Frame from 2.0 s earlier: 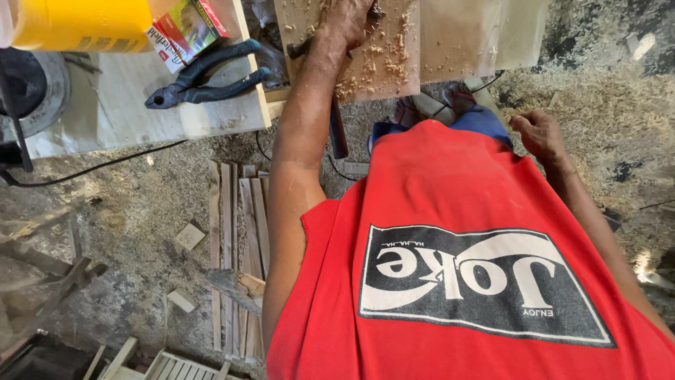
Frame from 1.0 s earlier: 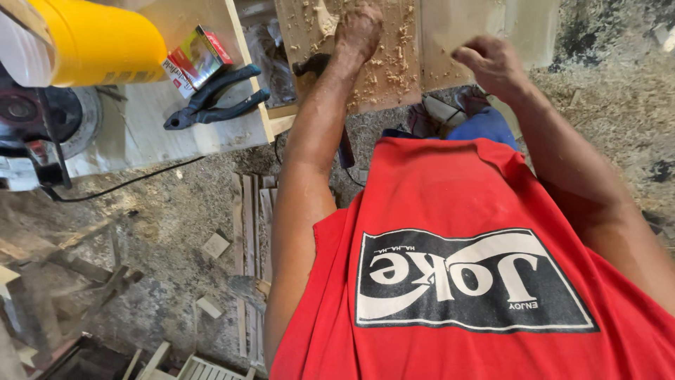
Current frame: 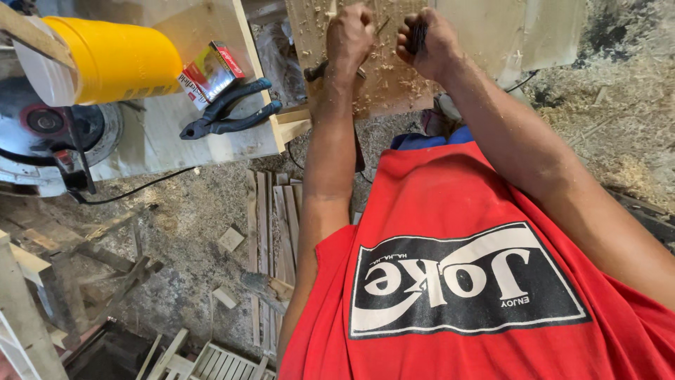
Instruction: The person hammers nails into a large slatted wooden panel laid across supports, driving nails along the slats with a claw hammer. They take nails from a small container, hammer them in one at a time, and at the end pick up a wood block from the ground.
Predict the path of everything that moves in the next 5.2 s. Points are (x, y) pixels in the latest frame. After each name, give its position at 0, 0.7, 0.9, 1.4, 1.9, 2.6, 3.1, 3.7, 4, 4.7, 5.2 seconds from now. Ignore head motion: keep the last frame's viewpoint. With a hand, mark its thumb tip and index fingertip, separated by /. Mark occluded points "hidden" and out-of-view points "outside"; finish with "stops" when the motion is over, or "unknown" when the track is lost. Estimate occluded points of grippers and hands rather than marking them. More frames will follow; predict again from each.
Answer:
claw hammer with dark red handle: (355, 137) (355, 137) (355, 137) (326, 71) (320, 134) (295, 278) (284, 290) (231, 326) (229, 309) (229, 337) outside
bunch of dark nails: (416, 36) (439, 41) (439, 34) (471, 39) (477, 48) (271, 178) (225, 231) (173, 224) (153, 240) (185, 307) outside
left hand: (377, 12)/(381, 15) outside outside (346, 65)/(336, 77) (373, 88)/(368, 97) (332, 194)/(335, 197) (314, 208)/(330, 208) (261, 270)/(276, 264) (263, 260)/(279, 263) (262, 268)/(273, 268) (252, 302)/(263, 296)
right hand: outside/(394, 1) outside outside (448, 16)/(437, 9) (446, 59)/(433, 56) (268, 193)/(264, 193) (226, 245)/(228, 245) (171, 239)/(174, 242) (161, 252)/(162, 250) (196, 313)/(195, 310) outside

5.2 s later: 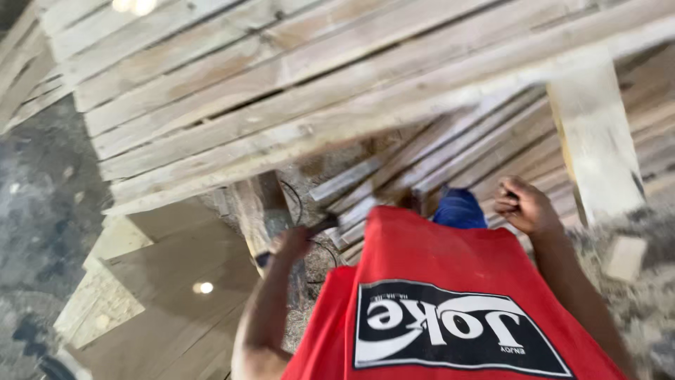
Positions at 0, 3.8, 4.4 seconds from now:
claw hammer with dark red handle: (314, 229) outside outside
bunch of dark nails: (512, 197) outside outside
left hand: (314, 239)/(310, 231) outside outside
right hand: (504, 176)/(505, 188) outside outside

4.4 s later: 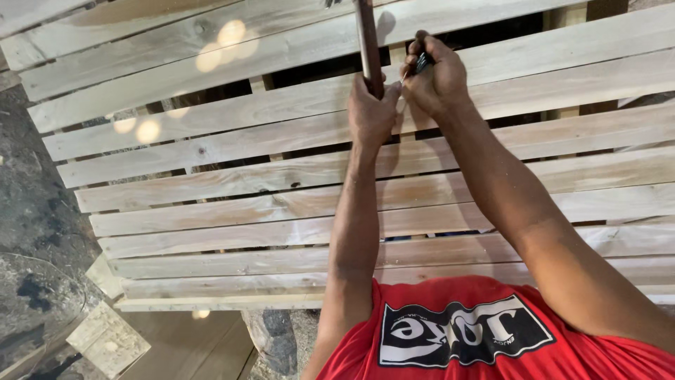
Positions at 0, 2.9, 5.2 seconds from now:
claw hammer with dark red handle: (369, 51) (350, 64) (373, 9)
bunch of dark nails: (421, 62) (443, 22) hidden
left hand: (400, 81)/(380, 77) (378, 92)/(362, 97) (383, 20)/(369, 26)
right hand: (425, 32)/(418, 29) outside unknown

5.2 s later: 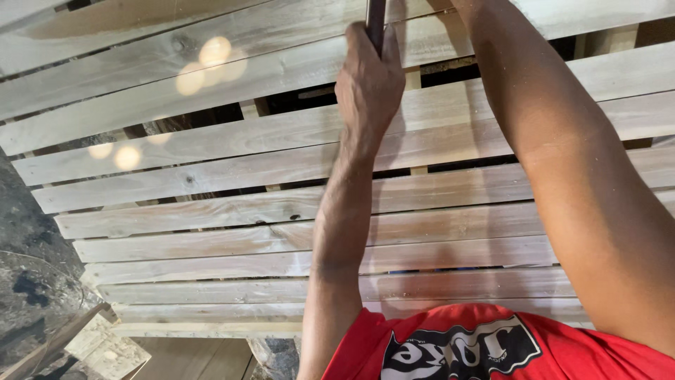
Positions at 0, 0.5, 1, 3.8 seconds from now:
claw hammer with dark red handle: (376, 21) (378, 19) (396, 66) (381, 77)
bunch of dark nails: hidden hidden (451, 88) (452, 66)
left hand: (388, 35)/(371, 39) (392, 42)/(373, 44) (435, 92)/(409, 85) (414, 112)/(390, 110)

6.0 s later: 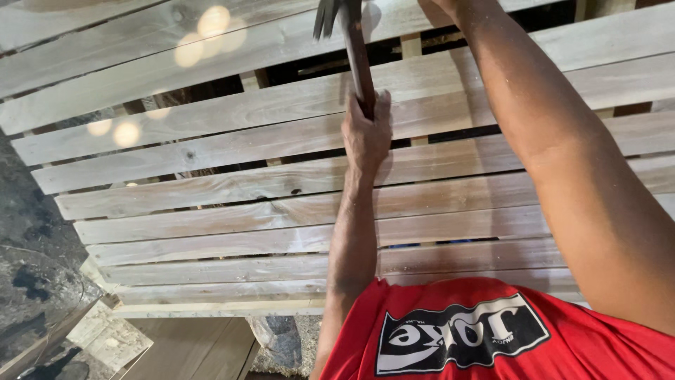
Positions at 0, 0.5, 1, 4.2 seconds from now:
claw hammer with dark red handle: (358, 58) (387, 32) (373, 66) (381, 83)
bunch of dark nails: hidden hidden (443, 29) (439, 69)
left hand: (388, 88)/(376, 93) (395, 52)/(374, 51) (409, 101)/(383, 93) (411, 117)/(391, 114)

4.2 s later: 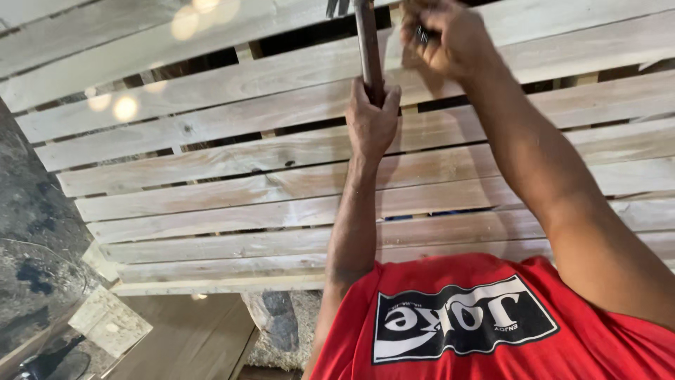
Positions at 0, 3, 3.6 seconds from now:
claw hammer with dark red handle: (369, 53) (363, 66) (367, 100)
bunch of dark nails: (423, 34) (425, 27) (421, 132)
left hand: (399, 87)/(379, 85) (393, 97)/(372, 93) (398, 129)/(382, 120)
right hand: outside (418, 16)/(408, 2) (419, 118)/(406, 108)

